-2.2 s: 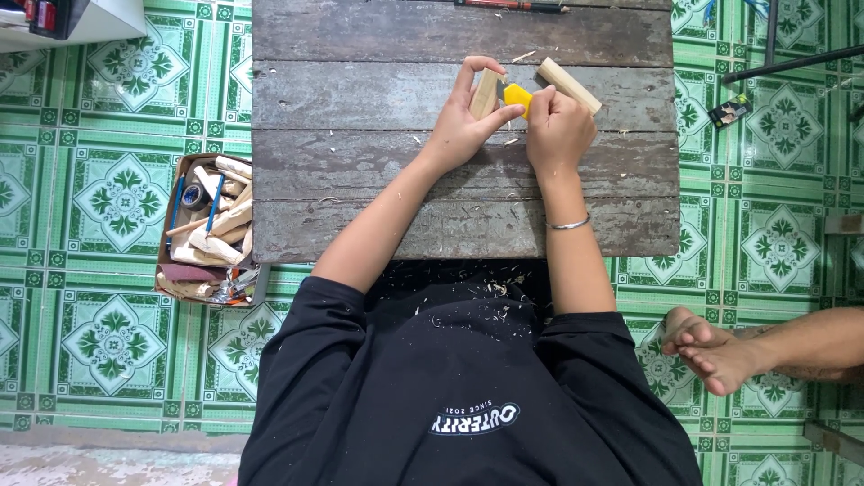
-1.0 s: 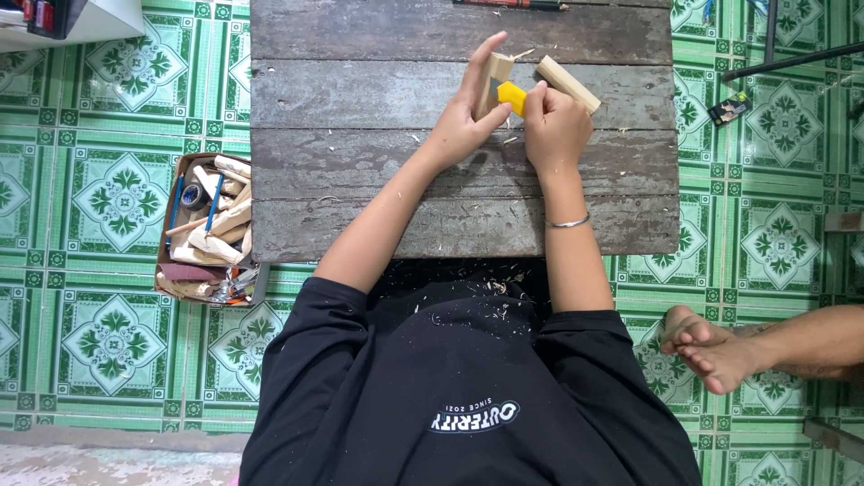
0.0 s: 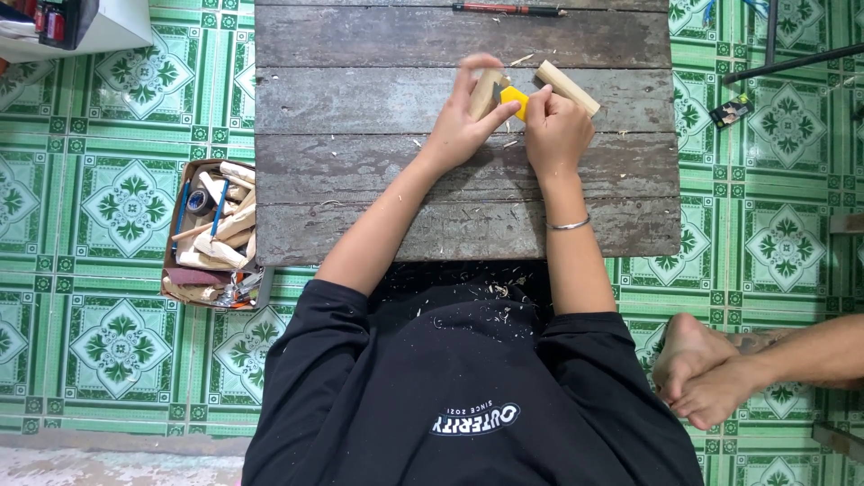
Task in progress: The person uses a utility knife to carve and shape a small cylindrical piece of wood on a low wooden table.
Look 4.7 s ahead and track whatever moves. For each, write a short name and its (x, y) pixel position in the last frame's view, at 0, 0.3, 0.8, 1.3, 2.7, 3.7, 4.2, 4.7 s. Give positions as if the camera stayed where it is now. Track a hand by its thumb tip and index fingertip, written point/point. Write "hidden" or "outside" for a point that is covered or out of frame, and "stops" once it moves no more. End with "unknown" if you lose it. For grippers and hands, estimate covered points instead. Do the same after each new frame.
yellow utility knife: (516, 100) (514, 99) (516, 98) (531, 84) (516, 96) (519, 103) (517, 105) (542, 86)
left hand: (515, 108)/(498, 63) (514, 108)/(507, 77) (517, 107)/(506, 72) (525, 108)/(513, 79) (521, 108)/(505, 68) (519, 113)/(512, 81) (517, 113)/(510, 85) (524, 113)/(517, 102)
right hand: (545, 90)/(534, 124) (543, 91)/(533, 124) (546, 90)/(534, 122) (558, 80)/(535, 116) (546, 85)/(531, 122) (545, 88)/(536, 125) (543, 89)/(535, 127) (569, 75)/(546, 117)

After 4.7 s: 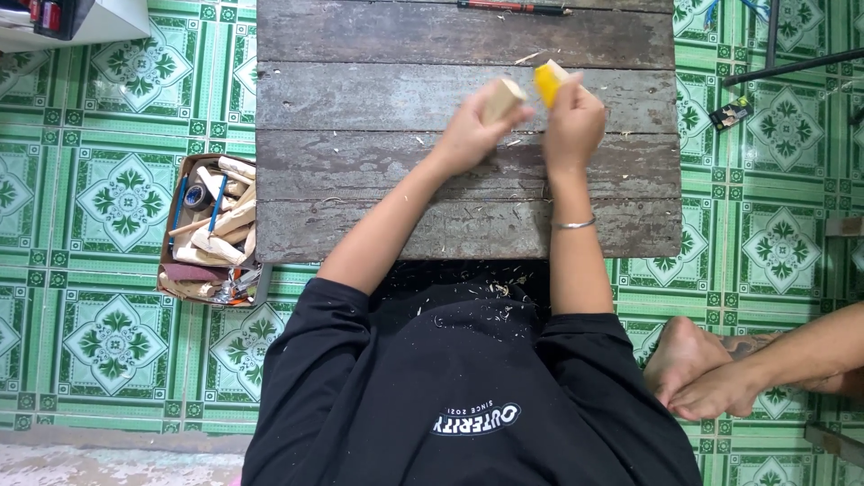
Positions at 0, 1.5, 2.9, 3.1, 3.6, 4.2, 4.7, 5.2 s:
pale wooden block: (501, 100) (492, 87) (494, 91) (494, 90) (495, 89) (493, 84) (478, 88) (479, 79)
yellow utility knife: (547, 84) (525, 96) (523, 104) (523, 102) (525, 97) (528, 85) (542, 73) (501, 118)
left hand: (530, 111)/(521, 100) (528, 115)/(508, 60) (524, 119)/(509, 71) (528, 119)/(509, 72) (528, 114)/(509, 68) (528, 99)/(508, 61) (465, 57)/(496, 60) (470, 55)/(498, 33)
right hand: (575, 74)/(550, 116) (559, 84)/(542, 120) (551, 92)/(543, 123) (555, 91)/(545, 124) (558, 90)/(546, 122) (557, 85)/(535, 116) (537, 77)/(541, 86) (489, 124)/(504, 121)

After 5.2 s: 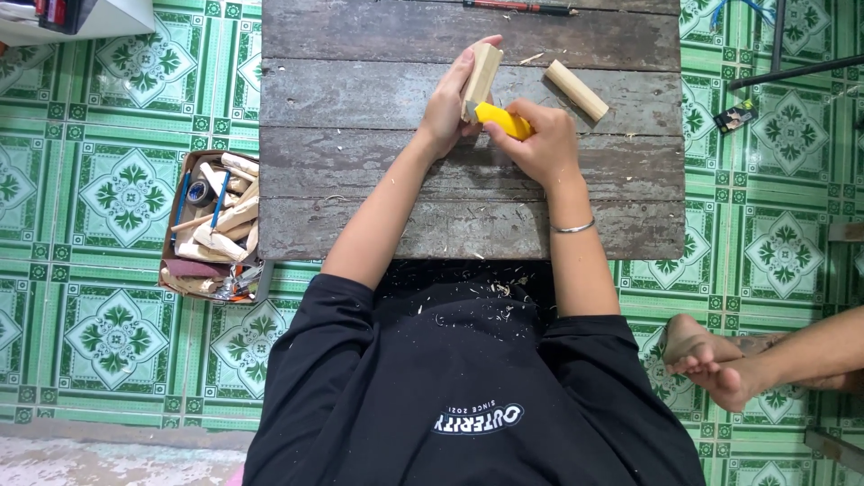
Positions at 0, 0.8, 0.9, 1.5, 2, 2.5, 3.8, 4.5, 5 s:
pale wooden block: (479, 80) (480, 83) (483, 84) (490, 99) (483, 78) (475, 71) (481, 69) (481, 69) (485, 81)
yellow utility knife: (501, 119) (501, 121) (502, 119) (540, 86) (501, 112) (493, 116) (496, 116) (494, 114) (545, 83)
left hand: (470, 55)/(498, 34) (469, 62)/(501, 37) (470, 63)/(502, 41) (489, 72)/(516, 55) (473, 62)/(499, 36) (459, 61)/(481, 44) (463, 58)/(484, 36) (463, 61)/(488, 38) (473, 69)/(492, 42)
right hand: (489, 125)/(504, 121) (486, 124)/(507, 119) (486, 122)/(510, 119) (528, 85)/(543, 75) (486, 114)/(506, 117) (475, 118)/(505, 125) (479, 117)/(504, 126) (475, 116)/(505, 125) (538, 85)/(542, 98)

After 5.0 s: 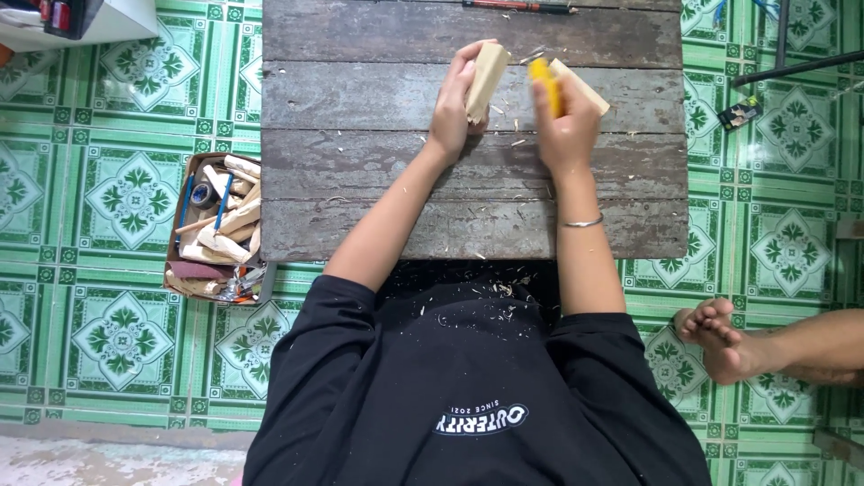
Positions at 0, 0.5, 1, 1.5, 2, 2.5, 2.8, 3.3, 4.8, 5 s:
yellow utility knife: (544, 82) (504, 117) (507, 114) (509, 110) (541, 89) (511, 114) (514, 113) (518, 110) (510, 116) (511, 115)
left hand: (472, 69)/(491, 42) (472, 66)/(497, 43) (472, 67)/(495, 44) (472, 68)/(495, 42) (485, 75)/(508, 47) stops
right hand: (537, 84)/(541, 97) (487, 119)/(511, 125) (488, 114)/(516, 124) (488, 112)/(519, 119) (533, 89)/(550, 110) (499, 114)/(525, 127) stops

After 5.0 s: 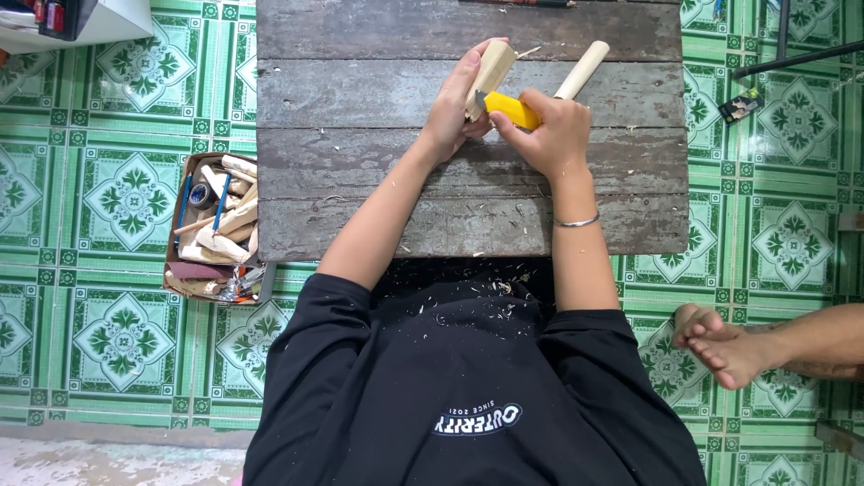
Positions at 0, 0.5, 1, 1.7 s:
pale wooden block: (490, 76) (490, 77) (515, 101) (483, 72)
yellow utility knife: (509, 109) (513, 106) (608, 59) (510, 115)
left hand: (475, 58)/(505, 38) (477, 59)/(504, 40) (509, 79)/(536, 62) (468, 55)/(497, 35)
right hand: (494, 110)/(525, 119) (493, 106)/(528, 118) (600, 55)/(606, 88) (496, 117)/(524, 125)

